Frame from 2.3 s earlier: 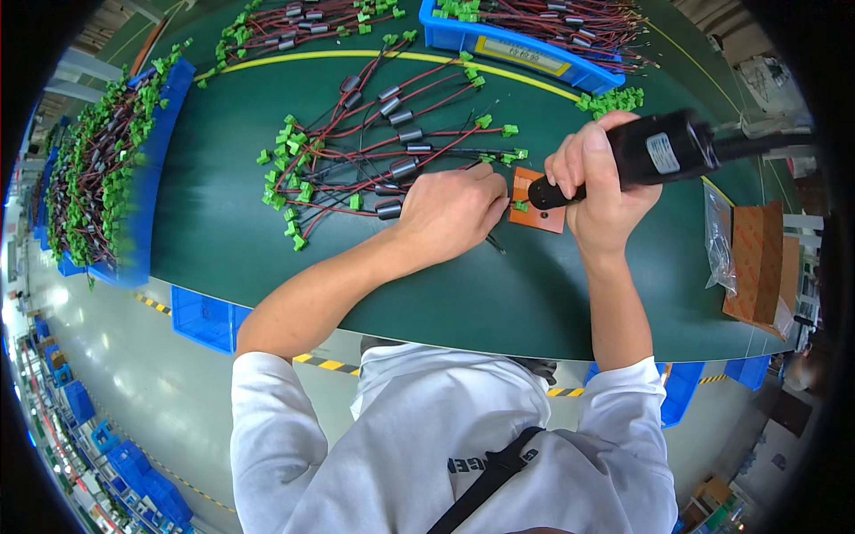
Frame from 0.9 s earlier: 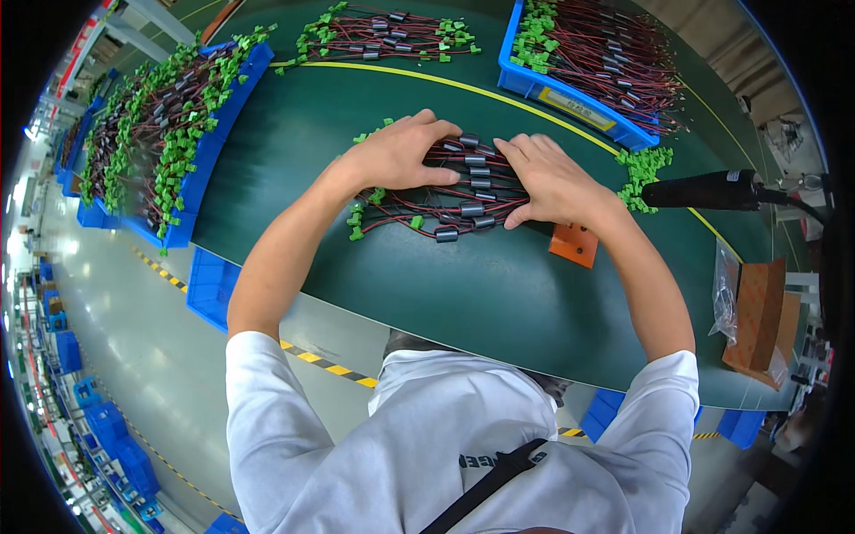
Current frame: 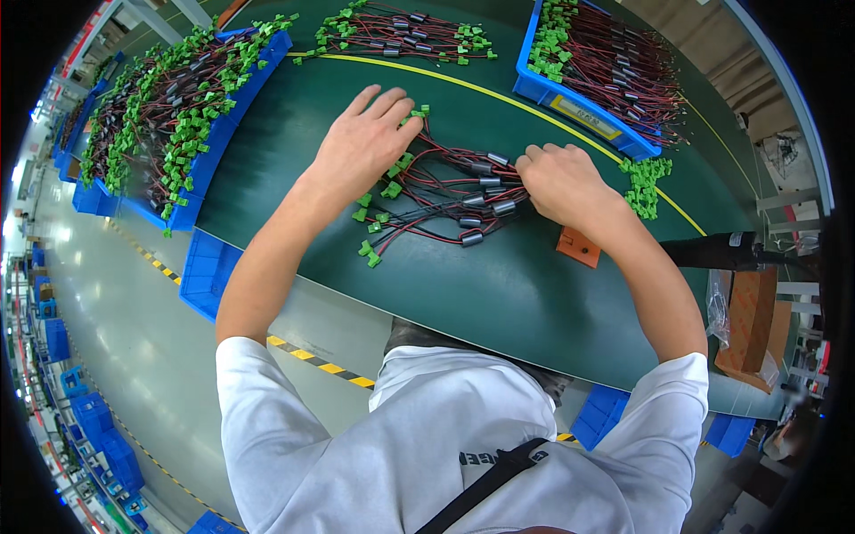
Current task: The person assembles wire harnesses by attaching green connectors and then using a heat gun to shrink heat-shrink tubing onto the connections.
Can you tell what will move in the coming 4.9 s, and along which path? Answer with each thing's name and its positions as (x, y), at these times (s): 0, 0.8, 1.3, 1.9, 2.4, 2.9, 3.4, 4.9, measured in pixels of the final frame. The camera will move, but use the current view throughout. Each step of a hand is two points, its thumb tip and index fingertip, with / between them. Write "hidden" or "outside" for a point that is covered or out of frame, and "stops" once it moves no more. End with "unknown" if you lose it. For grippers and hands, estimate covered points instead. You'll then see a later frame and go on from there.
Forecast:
black electric screwdriver: (711, 251) (711, 251) (711, 251) (711, 251) (711, 251) (720, 272) (698, 271) (684, 263)
bundle of wire harnesses with green connectors on both ends: (468, 191) (469, 202) (456, 75) (401, 29) (406, 27) (417, 28) stops
bundle of red and black wire harnesses with bare ends: hidden hidden hidden hidden hidden (606, 63) (603, 47) outside
left hand: (396, 141)/(416, 122) (453, 240)/(468, 158) (418, 116)/(429, 65) (353, 16)/(373, 4) (393, 24)/(412, 5) (579, 96)/(589, 65) (582, 52)/(588, 32) outside
right hand: (540, 180)/(533, 170) (538, 216)/(529, 192) (546, 46)/(542, 36) (455, 37)/(450, 22) (507, 79)/(508, 61) (714, 246)/(752, 261) (686, 247)/(702, 251) (676, 246)/(688, 244)

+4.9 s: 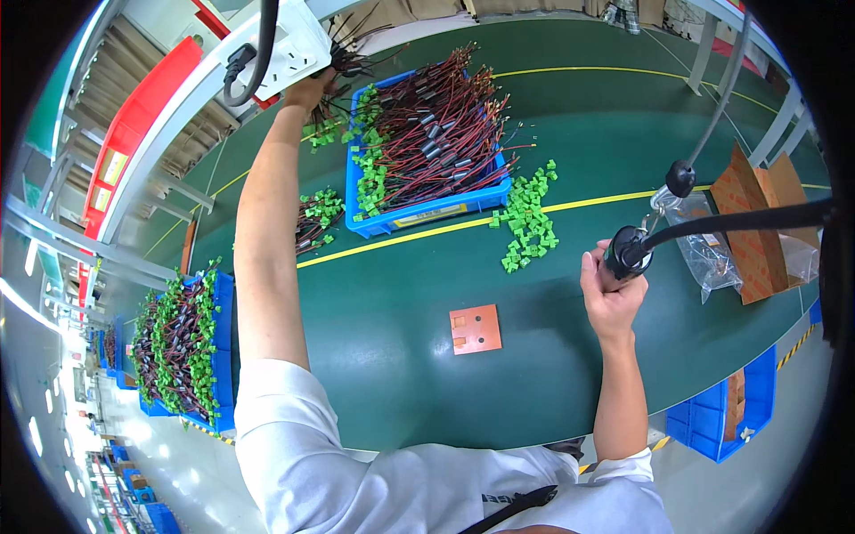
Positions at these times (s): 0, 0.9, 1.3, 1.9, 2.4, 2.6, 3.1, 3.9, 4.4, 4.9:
black electric screwdriver: (624, 256) (615, 247) (617, 248) (605, 262) (569, 296) stops
bundle of red and black wire harnesses with bare ends: (327, 73) (311, 312) (304, 321) (342, 323) (374, 334) (379, 349) (363, 364) (365, 383) (369, 390) (369, 390)
pile of small green connectors: (528, 219) (528, 219) (528, 219) (528, 219) (528, 219) (528, 219) (528, 219) (528, 219) (545, 218) (516, 259)
left hand: (338, 64)/(335, 68) (321, 316)/(311, 308) (317, 311)/(309, 327) (361, 326)/(352, 328) (388, 339)/(380, 332) (361, 353)/(360, 345) (358, 360)/(360, 334) (411, 335)/(400, 309) (428, 306)/(424, 293) (428, 317)/(426, 315)
right hand: (588, 258)/(599, 247) (574, 251)/(588, 235) (576, 252)/(586, 237) (582, 257)/(616, 243) (426, 347)/(426, 340) (434, 353)/(435, 345) (369, 326)/(366, 290) (456, 260)/(451, 232) (532, 178)/(540, 163) (510, 242)/(514, 223)

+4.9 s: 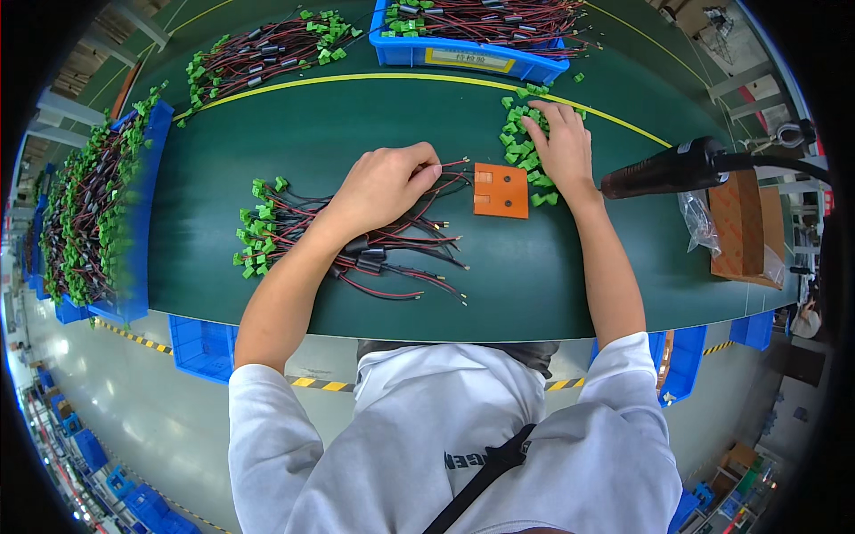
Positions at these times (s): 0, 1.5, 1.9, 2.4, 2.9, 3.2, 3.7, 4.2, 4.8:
red and black wire harness with ferrite bead: (371, 198) (386, 200) (388, 200) (391, 196) (391, 200) (390, 199) (391, 200) (390, 202) (383, 207)
small green connector: hidden (511, 164) (507, 171) (498, 170) (494, 174) (494, 174) (495, 173) (492, 182) (479, 203)
left hand: (435, 169)/(427, 168) (461, 183)/(456, 184) (460, 179)/(458, 176) (465, 174)/(465, 169) (467, 183)/(468, 182) (468, 181)/(467, 178) (469, 184)/(468, 179) (467, 185)/(467, 180) (465, 203)/(455, 208)
right hand: (528, 122)/(536, 106) (507, 171)/(500, 156) (505, 179)/(505, 156) (502, 179)/(501, 159) (500, 182)/(499, 166) (500, 181)/(500, 165) (501, 181)/(498, 165) (499, 186)/(497, 171) (483, 209)/(483, 193)

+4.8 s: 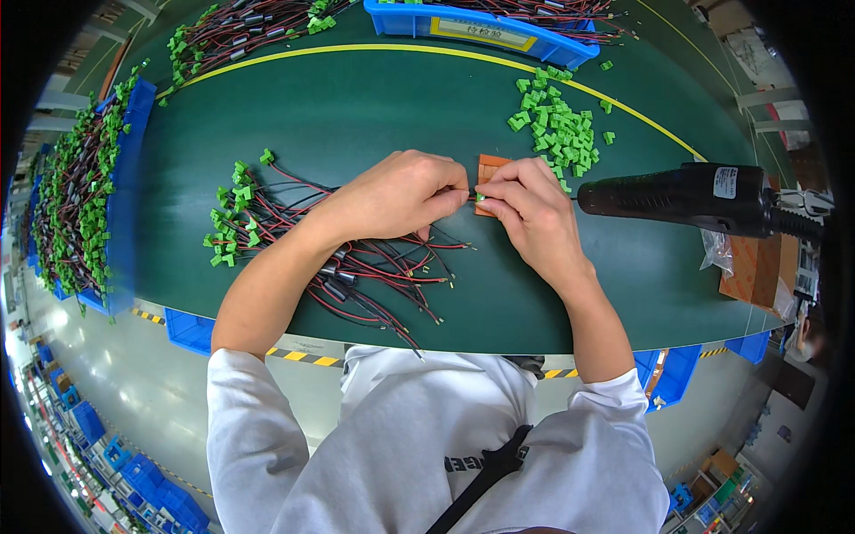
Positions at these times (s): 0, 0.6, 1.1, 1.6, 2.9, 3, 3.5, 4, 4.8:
black electric screwdriver: (677, 198) (677, 198) (677, 198) (677, 198) (595, 167) (595, 163) (601, 149) (628, 164) (658, 227)
red and black wire harness with ferrite bead: (371, 198) (371, 197) (371, 195) (365, 196) (368, 195) (368, 194) (369, 194) (370, 187) (354, 155)
small green connector: (481, 198) (486, 199) (485, 199) (485, 196) (487, 195) (487, 195) (487, 196) (489, 183) (452, 111)
left hand: (464, 198)/(454, 201) (463, 196)/(452, 200) (464, 191)/(453, 200) (468, 189)/(458, 191) (470, 190)/(460, 195) (471, 190)/(458, 194) (470, 191)/(462, 195) (459, 188)/(456, 190) (410, 220)/(428, 205)
right hand: (485, 205)/(487, 187) (552, 224)/(566, 218) (489, 211)/(496, 197) (573, 264)/(625, 263) (524, 130)/(546, 126) (528, 125)/(551, 111) (529, 126)/(548, 115) (595, 133)/(606, 99) (553, 176)/(560, 165)

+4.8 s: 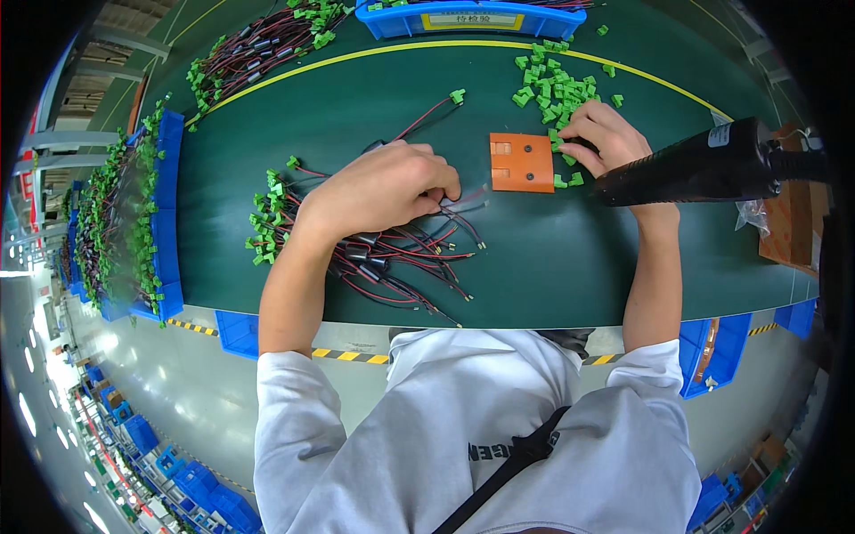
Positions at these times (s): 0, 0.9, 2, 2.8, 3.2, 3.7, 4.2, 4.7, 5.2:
red and black wire harness with ferrite bead: (381, 211) (389, 186) (394, 186) stops
small green connector: (556, 139) (547, 133) (522, 149) (518, 146) (518, 148) (518, 149) (518, 152) (514, 151) (508, 162)
left hand: (435, 204)/(449, 189) (477, 161)/(475, 152) (482, 166)/(482, 163) (479, 156)/(477, 150) (477, 156)/(477, 148) (478, 160)/(480, 153) stops
right hand: (568, 147)/(573, 135) (538, 146)/(537, 129) (521, 154)/(514, 136) (521, 151)/(517, 134) (524, 151)/(516, 136) (526, 150)/(517, 137) (524, 152)/(517, 139) (523, 154)/(514, 138) (515, 165)/(508, 150)

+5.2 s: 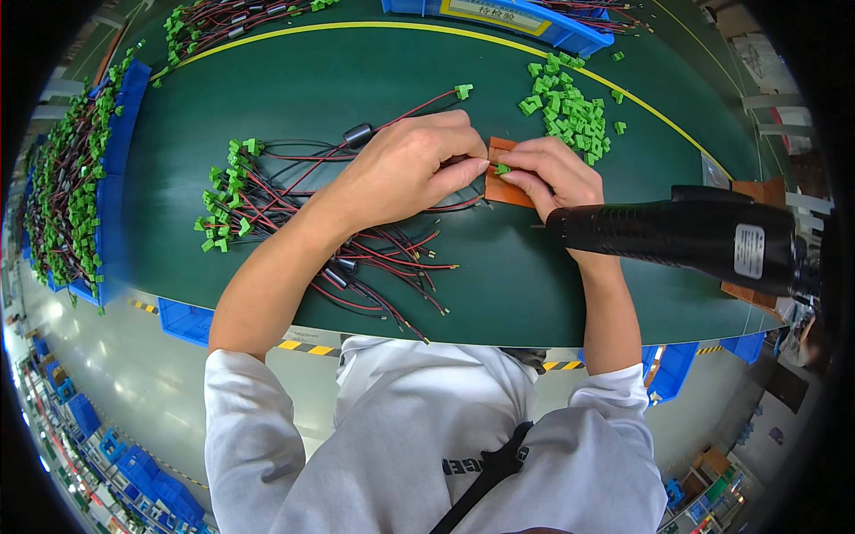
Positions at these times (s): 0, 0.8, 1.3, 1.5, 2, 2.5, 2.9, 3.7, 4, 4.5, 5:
black electric screwdriver: (679, 235) (694, 217) (638, 166) (634, 164) (626, 152) (626, 135) (621, 126) (705, 170) stops
red and black wire harness with ferrite bead: (377, 180) (372, 191) (373, 192) (372, 193) (372, 190) (369, 189) (368, 190) (352, 118) stops
small green connector: (502, 170) (496, 181) (498, 180) (498, 180) (497, 179) (496, 180) (495, 179) (465, 87) stops
left hand: (478, 167)/(474, 160) (474, 176)/(463, 172) (475, 180)/(470, 173) (476, 181)/(471, 173) (478, 176)/(468, 171) (474, 175)/(464, 173) (471, 175)/(471, 166) (450, 198)/(459, 177) (456, 192)/(459, 177) (467, 161)/(455, 169) (469, 171)/(460, 172)
right hand: (510, 174)/(507, 157) (671, 215)/(702, 132) (608, 114)/(630, 92) (596, 110)/(618, 94) (573, 105)/(591, 98) (570, 94)/(586, 85) (554, 90)/(566, 89) outside outside (795, 186)/(776, 153) (621, 77)/(618, 61)

